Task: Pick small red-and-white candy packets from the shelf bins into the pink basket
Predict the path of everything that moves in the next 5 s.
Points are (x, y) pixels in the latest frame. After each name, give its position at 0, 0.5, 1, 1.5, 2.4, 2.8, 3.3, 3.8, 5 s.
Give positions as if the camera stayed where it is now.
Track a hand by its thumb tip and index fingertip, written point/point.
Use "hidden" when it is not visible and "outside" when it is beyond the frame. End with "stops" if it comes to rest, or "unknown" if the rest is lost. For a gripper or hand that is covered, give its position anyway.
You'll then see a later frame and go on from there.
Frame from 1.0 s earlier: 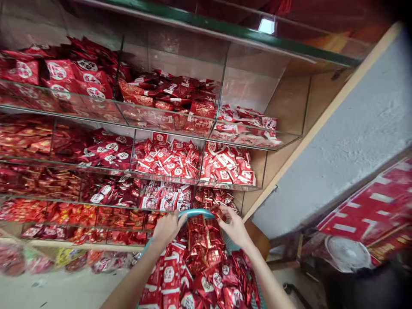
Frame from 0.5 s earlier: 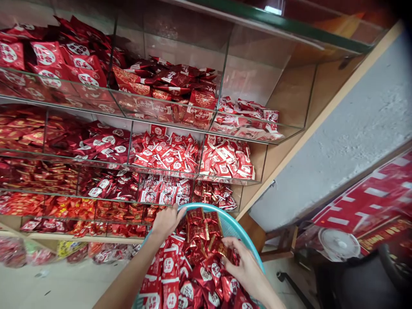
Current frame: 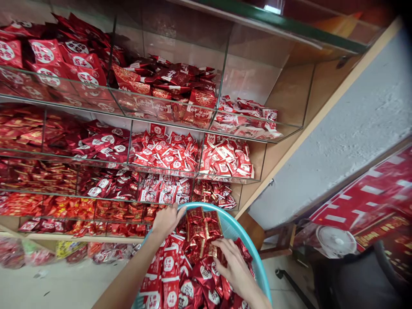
small red-and-gold candy packet: (213, 250) (200, 249) (198, 248) (199, 251) (192, 257) (205, 254) (216, 249) (211, 251) hidden
right hand: (219, 259)/(212, 245) (209, 256)/(199, 245) (208, 252)/(202, 249) (210, 258)/(205, 252) (198, 252)/(197, 247) (216, 246)/(217, 244) (226, 246)/(224, 246) (218, 244)/(222, 246) (199, 196)/(202, 198)

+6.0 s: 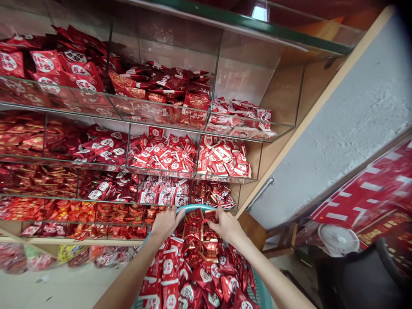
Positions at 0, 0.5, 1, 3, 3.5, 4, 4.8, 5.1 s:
teal plastic basket: (198, 265) (199, 265) (198, 260) (200, 257) stops
small red-and-gold candy packet: hidden hidden hidden hidden hidden hidden (201, 188) (210, 197)
right hand: (211, 222)/(217, 218) (210, 211)/(214, 214) (201, 196)/(198, 189) unknown

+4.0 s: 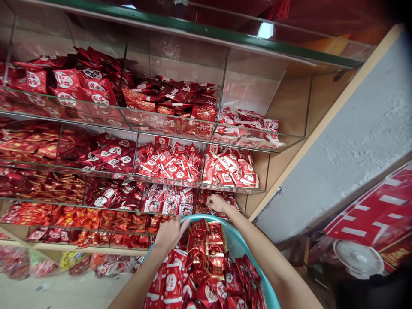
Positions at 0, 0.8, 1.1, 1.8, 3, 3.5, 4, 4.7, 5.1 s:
teal plastic basket: (206, 271) (205, 271) (205, 273) (203, 279) (205, 284) (205, 279) (202, 272) (206, 278) (203, 285)
small red-and-gold candy packet: hidden (206, 197) (216, 208) (222, 233) hidden hidden hidden hidden hidden
small red-and-gold candy packet: hidden hidden hidden hidden hidden hidden hidden (210, 201) (214, 234)
right hand: (212, 208)/(208, 209) (206, 201)/(205, 192) (219, 200)/(213, 204) (229, 229)/(230, 235) (202, 274)/(209, 281) (210, 204)/(210, 203) (203, 202)/(199, 198) (217, 203)/(218, 206) (224, 235)/(224, 237)

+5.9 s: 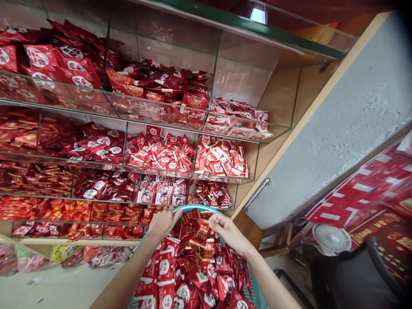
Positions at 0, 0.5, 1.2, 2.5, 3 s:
teal plastic basket: (195, 264) (195, 265) (195, 265) (191, 249) (191, 246)
right hand: (211, 223)/(212, 226) (212, 221)/(205, 218) (196, 252)/(193, 242) (193, 192)/(197, 182) (199, 185)/(196, 177)

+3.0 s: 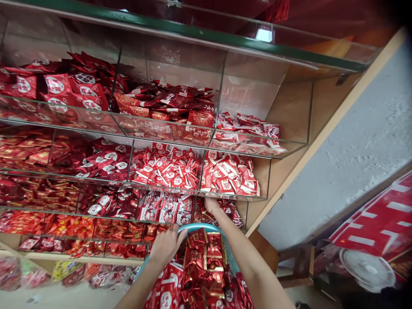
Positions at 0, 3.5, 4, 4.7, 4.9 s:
teal plastic basket: (198, 276) (201, 280) stops
right hand: (207, 200)/(203, 191) (201, 205)/(202, 207) unknown

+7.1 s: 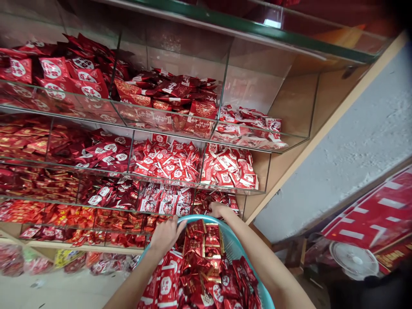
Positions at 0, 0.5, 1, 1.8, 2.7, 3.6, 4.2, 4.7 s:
teal plastic basket: (201, 271) (201, 273) (201, 271) (201, 272) (202, 274) (201, 273) (202, 278) (199, 280)
small red-and-gold candy packet: hidden hidden hidden hidden hidden hidden (215, 202) (211, 237)
right hand: (209, 218)/(211, 215) (217, 204)/(218, 201) (227, 193)/(225, 188) (218, 204)/(216, 197) (220, 195)/(217, 199) unknown

